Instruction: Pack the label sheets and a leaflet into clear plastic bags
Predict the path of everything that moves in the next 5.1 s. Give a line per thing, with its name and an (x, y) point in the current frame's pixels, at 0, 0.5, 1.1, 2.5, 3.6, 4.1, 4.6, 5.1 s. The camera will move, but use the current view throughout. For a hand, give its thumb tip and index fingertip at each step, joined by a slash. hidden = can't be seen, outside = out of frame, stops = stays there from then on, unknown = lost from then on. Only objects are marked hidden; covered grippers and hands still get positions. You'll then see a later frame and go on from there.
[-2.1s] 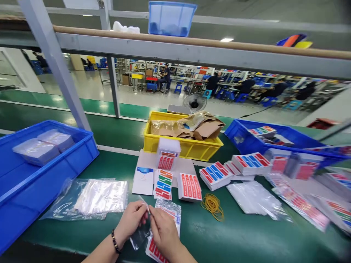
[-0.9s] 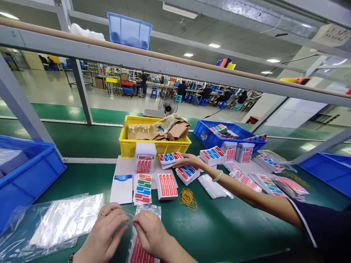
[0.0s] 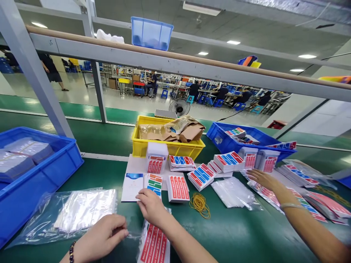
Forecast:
clear plastic bag: (129, 240) (127, 252) (130, 252) (135, 253) (136, 250) hidden hidden hidden
white and blue leaflet: (133, 186) (133, 186) (132, 188) (133, 186) (123, 226) (130, 242) (134, 242) (132, 246)
left hand: (127, 229)/(120, 237) (131, 234)/(122, 243) (134, 236)/(125, 245) (136, 237)/(126, 246) (120, 208)/(130, 218) (120, 232)/(134, 233) (133, 237)/(141, 230) (132, 232)/(139, 230)
right hand: (139, 204)/(135, 199) (133, 207)/(134, 194) (134, 204)/(137, 196) (137, 199)/(138, 199) (138, 239)/(135, 232) (149, 203)/(149, 189) (156, 184)/(154, 177) (155, 180)/(156, 178)

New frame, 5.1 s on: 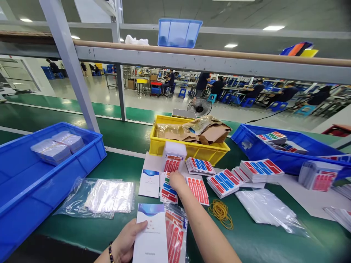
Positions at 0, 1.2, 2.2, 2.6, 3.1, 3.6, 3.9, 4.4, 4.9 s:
clear plastic bag: hidden hidden hidden (194, 249) (193, 248) (192, 248) (173, 226) (175, 236) (176, 232)
white and blue leaflet: (150, 235) (152, 206) (157, 206) (153, 204) hidden hidden hidden hidden hidden
multicolored label sheet: (168, 188) (164, 233) (172, 230) (169, 229) (170, 229) (175, 233) (199, 196) hidden hidden
red label sheet: (198, 191) (197, 186) (193, 187) (184, 203) (167, 228) (170, 233) (194, 200) (183, 207) (182, 211)
left hand: (150, 222)/(156, 223) (160, 219)/(164, 224) (166, 220)/(165, 226) (164, 216)/(165, 220) (169, 220)/(171, 222) (170, 226)/(173, 225) (165, 225)/(166, 230) (164, 223)/(169, 225) (168, 224)/(173, 226)
right hand: (171, 179)/(172, 177) (189, 197)/(186, 195) (202, 188)/(206, 189) (196, 198)/(194, 203) (176, 224)/(177, 231) (181, 220)/(174, 215) (212, 203)/(208, 195) (198, 203)/(193, 197) (195, 211)/(189, 202)

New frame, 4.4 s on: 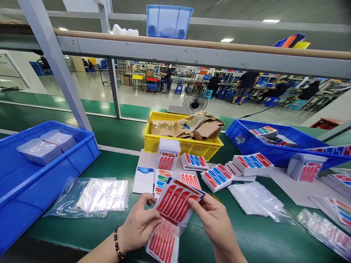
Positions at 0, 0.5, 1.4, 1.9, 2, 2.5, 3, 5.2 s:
clear plastic bag: (166, 232) (167, 229) (171, 240) (176, 238) (173, 240) (174, 232) (171, 237) (151, 228)
red label sheet: (175, 203) (175, 208) (173, 230) (177, 234) (172, 234) (174, 232) (171, 236) (155, 231)
left hand: (156, 220)/(161, 222) (159, 221)/(164, 223) (159, 234)/(168, 238) (164, 235)/(172, 237) (164, 237)/(174, 239) (158, 226)/(170, 222) (157, 232)/(160, 237) unknown
right hand: (189, 199)/(184, 194) (186, 207)/(180, 198) (187, 238)/(181, 224) (191, 232)/(182, 231) (181, 251)/(175, 238) (188, 235)/(180, 221) (184, 240)/(181, 241) (147, 207)/(149, 192)

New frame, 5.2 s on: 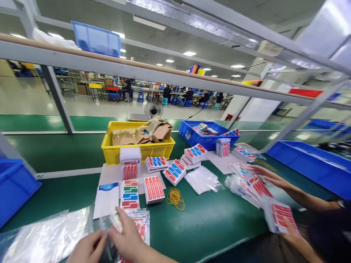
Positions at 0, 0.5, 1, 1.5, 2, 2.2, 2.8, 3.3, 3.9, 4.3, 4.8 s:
clear plastic bag: (111, 234) (107, 245) (113, 235) (115, 239) (101, 251) outside outside outside hidden hidden hidden
white and blue leaflet: (106, 199) (106, 199) (106, 199) (106, 199) (106, 199) (106, 199) (106, 203) (105, 203) (97, 257) outside outside
right hand: (109, 232)/(113, 213) (121, 237)/(112, 224) (123, 228)/(125, 239) (124, 224)/(125, 237) (117, 249)/(108, 249) outside (115, 215)/(109, 209) (114, 212)/(111, 212) (132, 190)/(130, 184) (135, 185)/(133, 183) (135, 179)/(136, 181)

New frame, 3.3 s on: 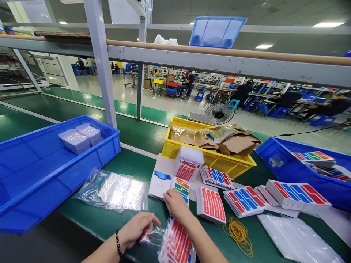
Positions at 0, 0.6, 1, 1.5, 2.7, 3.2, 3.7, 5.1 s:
white and blue leaflet: (160, 186) (156, 226) (155, 233) (159, 238) (166, 211) (167, 210) (166, 210) (162, 206)
multicolored label sheet: (182, 190) (179, 193) (179, 193) (182, 193) (174, 243) (174, 242) (174, 242) (173, 245)
red label sheet: (212, 204) (212, 204) (212, 204) (212, 204) (211, 199) (210, 199) (211, 200) (179, 228)
left hand: (154, 211)/(158, 224) (154, 221)/(160, 220) (156, 226)/(162, 228) (160, 232)/(167, 233) (172, 224)/(175, 230) (173, 224)/(175, 229) (173, 224)/(175, 229) (171, 218)/(177, 222)
right hand: (166, 198)/(164, 197) (184, 188)/(181, 181) (188, 185)/(185, 181) (192, 180)/(192, 183) (204, 200)/(216, 202) (205, 200)/(215, 207) (208, 200)/(214, 211) (189, 219)/(192, 230)

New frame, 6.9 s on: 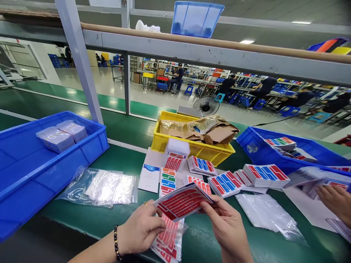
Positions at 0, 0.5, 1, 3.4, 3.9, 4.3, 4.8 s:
clear plastic bag: (169, 232) (171, 241) (182, 245) (172, 240) (166, 226) (168, 230) (170, 232)
red label sheet: (184, 202) (179, 214) (193, 218) (172, 244) (165, 227) (168, 230) (170, 231)
pile of bagged label sets: (167, 243) (167, 243) (167, 243) (167, 243) (167, 243) (171, 232) (172, 234)
left hand: (161, 229)/(165, 230) (161, 227)/(169, 232) (170, 232)/(177, 240) (170, 237)/(172, 228) (154, 232)/(159, 214) (161, 244)/(163, 217) (163, 231)/(164, 213)
right hand: (201, 205)/(200, 199) (198, 207)/(192, 208) (212, 207)/(206, 207) (183, 229)/(179, 234) (161, 232)/(164, 211) (175, 226)/(178, 211) (181, 220)/(180, 213)

